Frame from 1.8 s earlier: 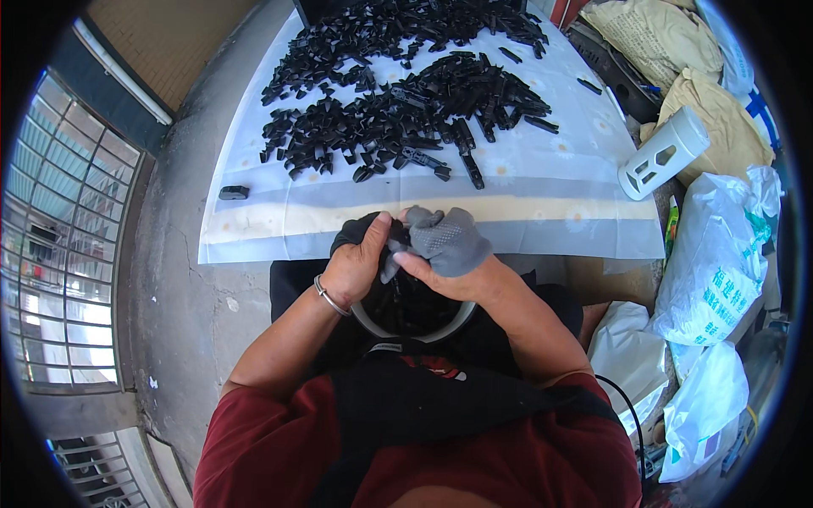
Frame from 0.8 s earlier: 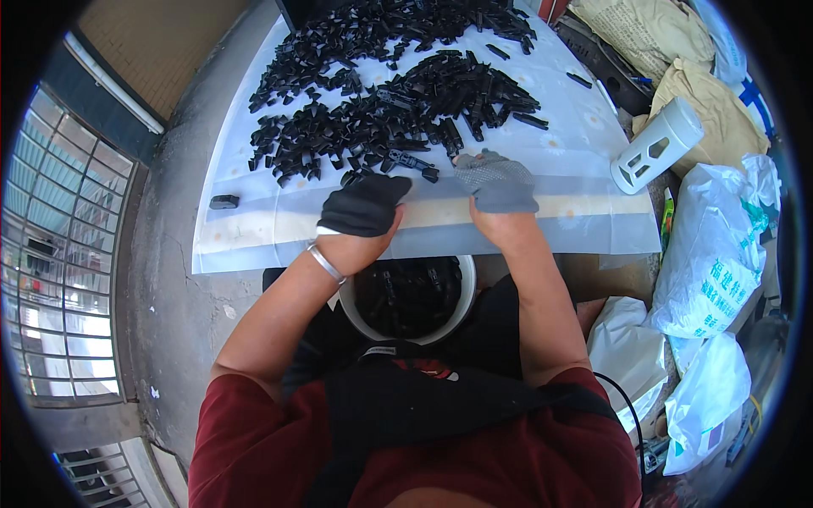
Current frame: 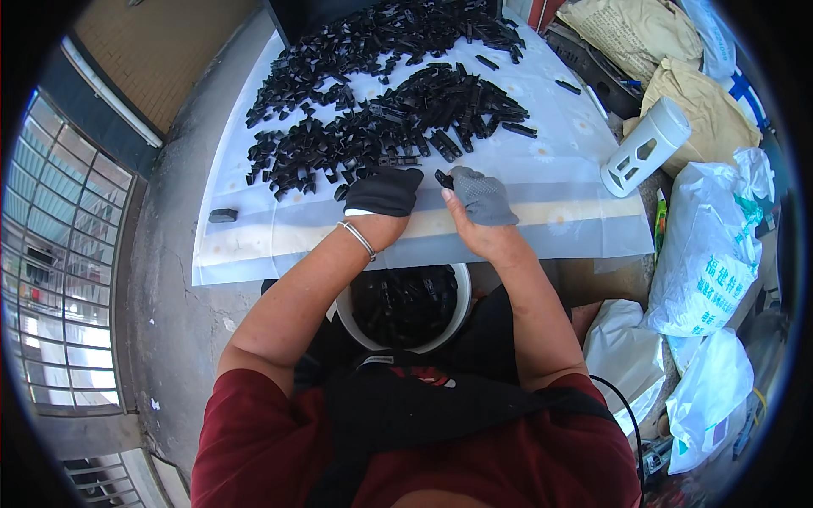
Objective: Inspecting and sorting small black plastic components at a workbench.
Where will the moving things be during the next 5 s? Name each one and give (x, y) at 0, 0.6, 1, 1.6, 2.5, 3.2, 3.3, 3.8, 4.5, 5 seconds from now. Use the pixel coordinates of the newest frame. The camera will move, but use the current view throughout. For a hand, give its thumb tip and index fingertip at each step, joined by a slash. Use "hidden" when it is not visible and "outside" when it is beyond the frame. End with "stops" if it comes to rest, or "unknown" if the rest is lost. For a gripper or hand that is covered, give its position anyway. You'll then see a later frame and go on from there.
long black plastic component: hidden hidden hidden (421, 194) (388, 251) (381, 255) (376, 259) hidden hidden hidden
left hand: (408, 191)/(412, 179) (404, 187)/(402, 165) (358, 201)/(354, 176) (383, 203)/(381, 189) (378, 253)/(389, 247) (369, 241)/(374, 257) (369, 245)/(371, 261) (337, 202)/(332, 182) (341, 190)/(345, 203) (340, 197)/(350, 208)
right hand: (447, 193)/(452, 178) (491, 108)/(497, 97) (449, 149)/(458, 138) (418, 208)/(421, 193) (388, 270)/(386, 247) (385, 272)/(383, 255) (385, 273)/(380, 258) (409, 184)/(401, 174) (365, 222)/(362, 197) (371, 220)/(375, 200)

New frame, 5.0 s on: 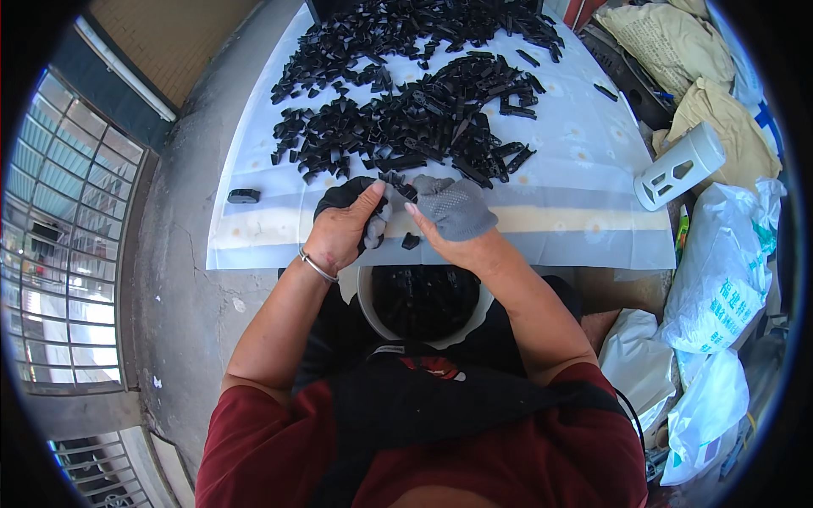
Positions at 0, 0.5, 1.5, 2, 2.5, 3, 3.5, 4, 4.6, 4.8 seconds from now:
long black plastic component: (401, 188) (411, 222) (435, 254) (436, 254) (437, 261) hidden hidden hidden hidden hidden
long black plastic component: hidden hidden hidden hidden hidden hidden hidden hidden (423, 218) (416, 197)
left hand: (378, 184)/(386, 196) (400, 211)/(413, 225) (412, 232)/(413, 262) (419, 230)/(419, 263) (433, 245)/(425, 262) (393, 292)/(392, 271) (408, 280)/(405, 265) (409, 287)/(419, 274) (343, 215)/(345, 200) (362, 199)/(354, 190)
right hand: (409, 210)/(413, 190) (417, 246)/(416, 219) (450, 272)/(455, 257) (447, 269)/(453, 258) (439, 276)/(439, 266) (452, 280)/(459, 261) (505, 200)/(509, 191) (461, 189)/(459, 176) (455, 206)/(435, 195) (445, 212)/(433, 195)

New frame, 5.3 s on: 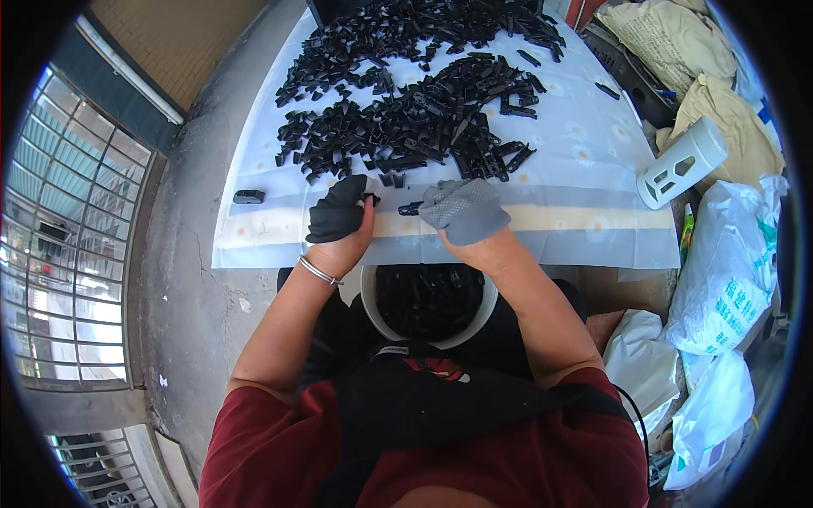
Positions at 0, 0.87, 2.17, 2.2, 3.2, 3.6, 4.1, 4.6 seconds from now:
long black plastic component: (410, 208) (396, 222) (426, 250) (426, 250) hidden hidden hidden hidden
small black plastic cap: (371, 199) (380, 221) hidden hidden hidden hidden hidden hidden
long black plastic component: hidden hidden hidden hidden (408, 238) (433, 236) (430, 249) hidden
left hand: (370, 199)/(369, 184) (367, 209)/(389, 226) (376, 203)/(365, 203) (375, 191)/(362, 186) (399, 236)/(387, 221) (395, 228)/(406, 254) (418, 229)/(418, 246) (427, 221)/(414, 216)
right hand: (436, 217)/(426, 209) (404, 239)/(403, 215) (417, 212)/(414, 200) (420, 192)/(416, 180) (416, 250)/(414, 228) (438, 262)/(441, 242) (442, 265)/(440, 250) (487, 176)/(490, 163)

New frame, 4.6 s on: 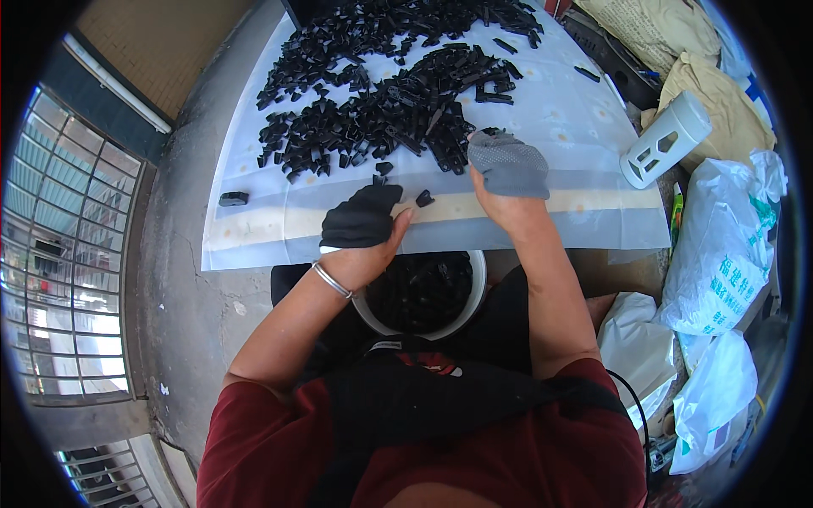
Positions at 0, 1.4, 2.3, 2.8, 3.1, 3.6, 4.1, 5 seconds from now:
long black plastic component: hidden (465, 173) (465, 173) (451, 180) (435, 189) (394, 225) (402, 230) (392, 237)
small black plastic cap: (380, 180) (380, 180) (380, 180) (380, 183) (384, 200) hidden hidden hidden
left hand: (404, 212)/(392, 208) (398, 241)/(380, 203) (389, 229)/(389, 242) (376, 178)/(359, 169) (377, 203)/(365, 190) (390, 227)/(405, 231) (381, 211)/(391, 239) (376, 221)/(383, 245)
right hand: (463, 164)/(466, 151) (405, 252)/(400, 228) (406, 258)/(401, 246) (471, 187)/(474, 175) (458, 206)/(451, 193) (402, 247)/(405, 227) (418, 243)/(427, 230) (411, 260)/(406, 250)

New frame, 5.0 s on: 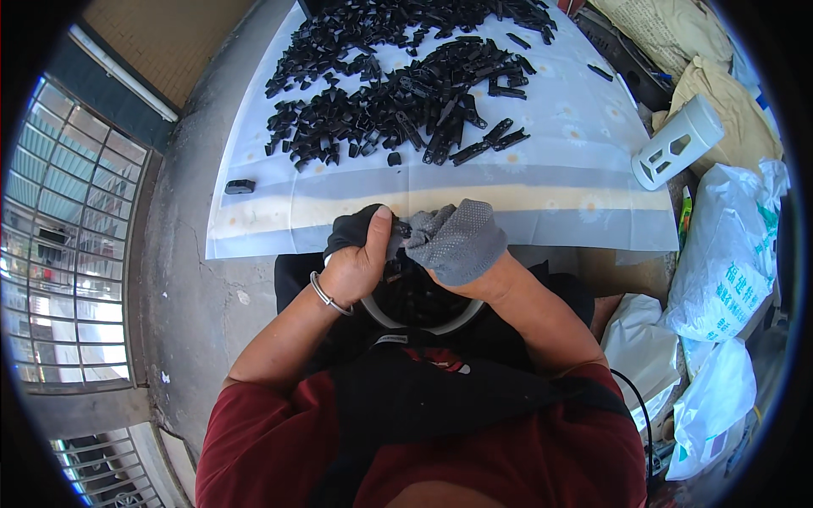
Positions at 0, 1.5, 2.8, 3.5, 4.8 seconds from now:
long black plastic component: (469, 152) (458, 155) (406, 222) hidden hidden
left hand: (385, 212)/(391, 236) (389, 168)/(387, 160) (395, 204)/(397, 225) (383, 161)/(383, 147) (367, 298)/(406, 273)
right hand: (420, 252)/(415, 242) (462, 179)/(461, 164) (416, 238)/(420, 232) (484, 168)/(479, 156) (450, 334)/(450, 314)

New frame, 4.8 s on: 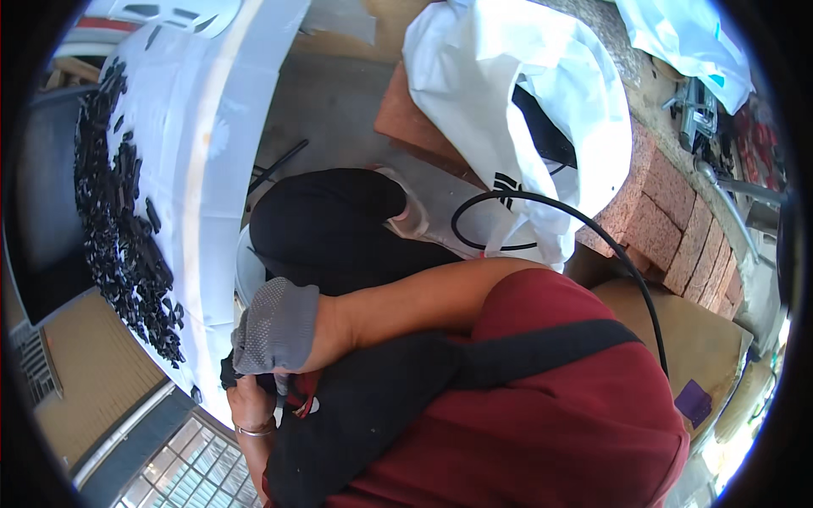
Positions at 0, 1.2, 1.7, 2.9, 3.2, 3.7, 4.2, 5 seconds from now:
long black plastic component: (152, 213) (152, 213) (152, 213) (183, 292) (193, 310) (192, 323) (202, 328) hidden
small black plastic cap: hidden hidden hidden (208, 327) (214, 311) (205, 327) (203, 335) hidden
left hand: (268, 369)/(247, 342) (217, 361)/(246, 363) (240, 368)/(254, 366) (208, 334)/(216, 326) (216, 321)/(225, 313) (190, 337)/(212, 322) (188, 341)/(212, 332) (204, 344)/(217, 337)
right hand: (263, 376)/(257, 358) (266, 352)/(257, 342) (270, 371)/(265, 359) (181, 246)/(179, 235) (198, 311)/(190, 302) (206, 327)/(195, 318) (208, 328)/(202, 312) (214, 339)/(208, 334)

